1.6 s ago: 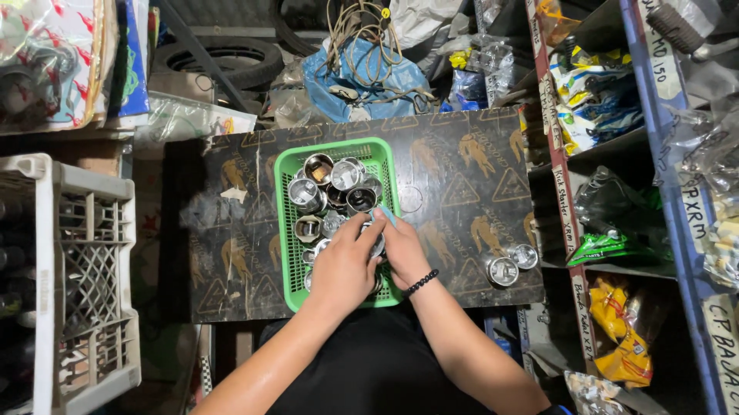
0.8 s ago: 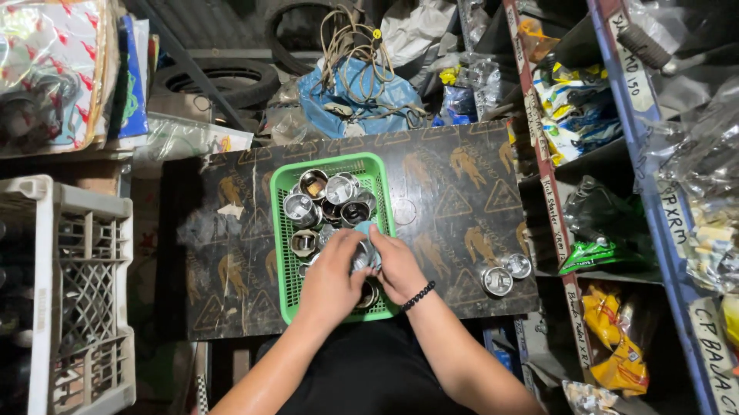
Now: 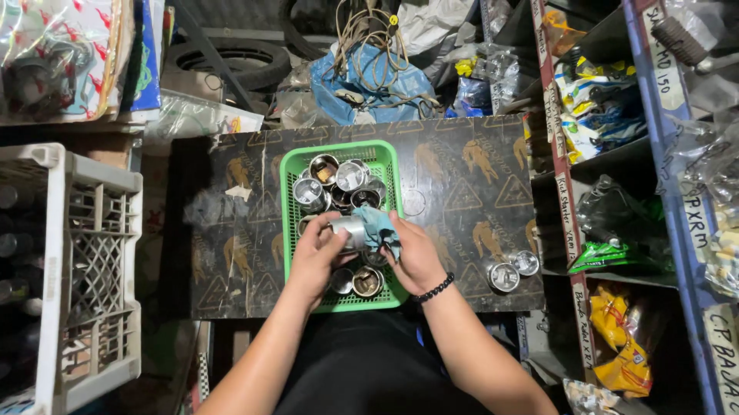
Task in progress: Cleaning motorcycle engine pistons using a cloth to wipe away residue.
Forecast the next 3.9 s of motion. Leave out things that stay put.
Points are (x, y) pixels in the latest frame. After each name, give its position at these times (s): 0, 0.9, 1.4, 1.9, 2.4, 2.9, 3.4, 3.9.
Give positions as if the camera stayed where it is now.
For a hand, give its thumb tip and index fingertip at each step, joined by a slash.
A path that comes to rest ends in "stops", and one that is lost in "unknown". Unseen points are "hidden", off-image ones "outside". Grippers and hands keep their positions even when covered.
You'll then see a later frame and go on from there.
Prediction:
light blue cloth: (379, 229) (368, 240) (379, 237) (382, 230) (382, 249) (373, 242) (373, 251) (402, 223)
silver engine piston: (349, 234) (354, 239) (366, 236) (368, 241) (369, 244) (364, 246) (363, 254) (384, 246)
left hand: (342, 230)/(335, 214) (335, 219)/(352, 215) (377, 249)/(358, 212) (375, 256)/(364, 215) (367, 251)/(374, 228) (358, 240)/(365, 226) (351, 237)/(369, 233) (379, 266)/(374, 222)
right hand: (395, 213)/(384, 232) (374, 242)/(368, 217) (388, 224)/(371, 221) (393, 215)/(376, 220) (368, 249)/(370, 251) (373, 222)/(372, 247) (369, 235)/(371, 250) (421, 203)/(397, 213)

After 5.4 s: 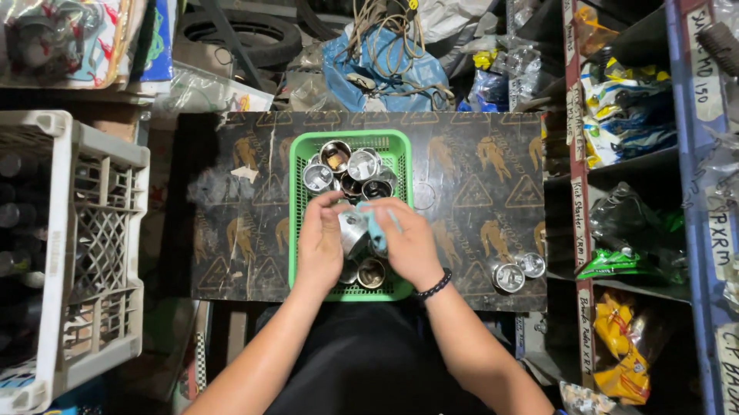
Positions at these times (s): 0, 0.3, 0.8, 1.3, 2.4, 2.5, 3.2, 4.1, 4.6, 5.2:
light blue cloth: (376, 225) (379, 226) (383, 223) (360, 225) (395, 189) (386, 198) (390, 204) (392, 205) (392, 214) (399, 208)
silver engine piston: (353, 232) (356, 215) (351, 217) (334, 214) (376, 203) (360, 202) (360, 213) (352, 211) (366, 225) (367, 218)
left hand: (318, 208)/(338, 195) (345, 201)/(340, 184) (342, 199)/(340, 189) (326, 203)/(330, 182) (372, 195)/(365, 181) (350, 188)/(358, 181) (349, 196)/(353, 205) (338, 188)/(363, 194) (354, 195)/(371, 209) (372, 208)/(367, 194)
right hand: (379, 210)/(363, 211) (374, 219)/(371, 206) (387, 220)/(377, 202) (367, 225)/(357, 206) (393, 190)/(394, 180) (374, 203)/(382, 188) (380, 206)/(385, 199) (375, 212)/(386, 202) (383, 211)/(383, 216) (396, 198)/(386, 202)

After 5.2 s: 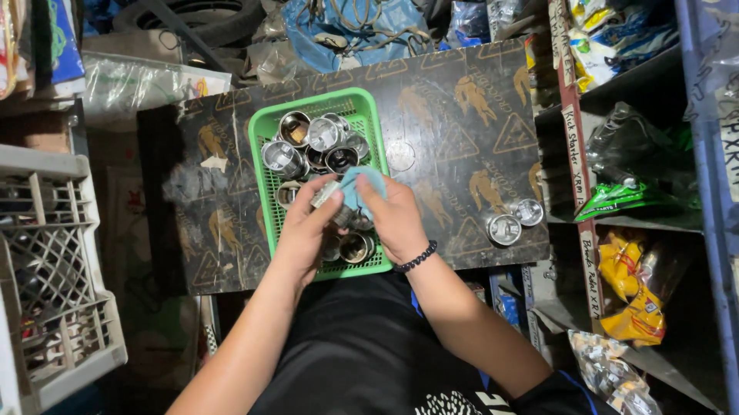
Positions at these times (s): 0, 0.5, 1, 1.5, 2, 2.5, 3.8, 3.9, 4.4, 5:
light blue cloth: (364, 187) (349, 200) (338, 201) (344, 205) (350, 209) (347, 214) (341, 211) (342, 210) (337, 217) (357, 196)
silver engine piston: (335, 203) (331, 205) (319, 197) (328, 213) (317, 209) (318, 210) (317, 207) (318, 209) (317, 214) (312, 214)
left hand: (335, 192)/(333, 178) (315, 187)/(327, 187) (297, 189)/(314, 176) (310, 200)/(336, 184) (289, 192)/(319, 176) (299, 195)/(330, 180) (287, 196)/(316, 183) (291, 196)/(318, 187) (296, 193)/(316, 186) (279, 199)/(306, 191)
right hand: (357, 177)/(350, 183) (340, 201)/(346, 179) (323, 207)/(334, 189) (334, 195)/(341, 210) (330, 211)/(332, 205) (326, 208)/(345, 217) (322, 197)/(322, 192) (326, 195)/(324, 193) (321, 196)/(321, 194) (359, 166)/(353, 171)

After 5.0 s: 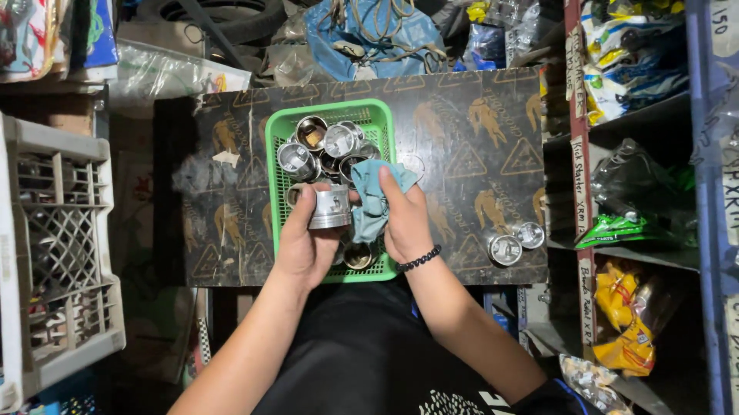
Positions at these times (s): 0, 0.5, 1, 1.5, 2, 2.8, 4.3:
light blue cloth: (375, 196) (370, 193) (365, 196) (355, 200) stops
silver engine piston: (330, 209) (331, 207) (335, 211) (338, 209) (334, 202) (352, 220) (320, 208)
left hand: (301, 189)/(327, 185) (294, 182)/(337, 182) (295, 189)/(325, 191) (313, 182)/(336, 188) (313, 177)/(330, 186) (338, 191)/(350, 189) (290, 186)/(327, 191)
right hand: (382, 166)/(374, 170) (395, 171)/(375, 160) (381, 177)/(371, 161) (348, 206)/(346, 189) (347, 205)/(352, 182) (350, 197)/(357, 210) (372, 181)/(368, 185)

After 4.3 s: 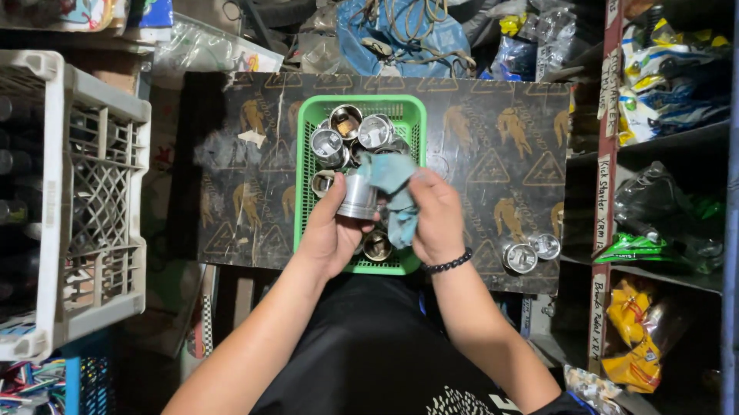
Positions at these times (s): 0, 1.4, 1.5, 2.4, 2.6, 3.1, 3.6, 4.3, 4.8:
light blue cloth: (395, 190) (377, 196) (381, 196) (379, 215) (390, 198) (408, 187) (442, 202) (412, 239) (419, 240)
silver engine piston: (359, 197) (357, 215) (355, 217) (356, 213) (369, 199) (365, 172) (384, 207) (391, 212) (397, 215)
left hand: (333, 172)/(366, 181) (350, 184)/(359, 189) (353, 184)/(360, 188) (353, 183)/(372, 207) (360, 176)/(370, 197) (358, 168)/(345, 139) (396, 218)/(379, 176) (403, 233)/(392, 193) (413, 227)/(401, 187)
right hand: (412, 175)/(407, 178) (372, 221)/(378, 209) (369, 212)/(375, 213) (377, 219)/(382, 218) (402, 190)/(403, 204) (412, 174)/(409, 154) (446, 188)/(457, 201) (416, 231)/(405, 202) (416, 225)/(412, 206)

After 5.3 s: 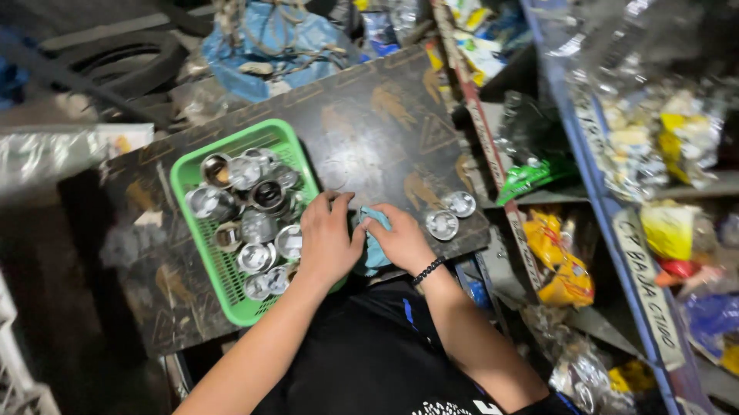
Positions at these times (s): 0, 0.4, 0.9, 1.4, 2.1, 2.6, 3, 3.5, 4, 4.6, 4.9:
light blue cloth: (374, 239) (428, 236) (452, 255) (445, 254) (405, 247) (340, 241) (330, 230) (293, 235) (276, 224) stops
silver engine piston: (441, 224) (441, 224) (446, 223) (438, 224) (388, 220) (319, 228) (298, 230) (289, 222) (283, 212) (296, 212) (295, 210)
left hand: (365, 226)/(352, 195) (417, 235)/(415, 202) (454, 241)/(442, 202) (451, 239)/(442, 214) (397, 247)/(390, 206) (324, 251)/(303, 213) (305, 250)/(271, 214) (288, 238)/(267, 208) (284, 223)/(257, 200) (299, 224)/(270, 195) (297, 226)/(263, 193)
right hand: (364, 222)/(365, 213) (426, 223)/(437, 209) (455, 232)/(473, 230) (457, 236)/(464, 235) (411, 223)/(414, 222) (343, 207)/(346, 206) (346, 199)/(341, 200) (292, 236)/(299, 232) (274, 244)/(275, 206) (288, 225)/(287, 192) (288, 223)/(285, 191)

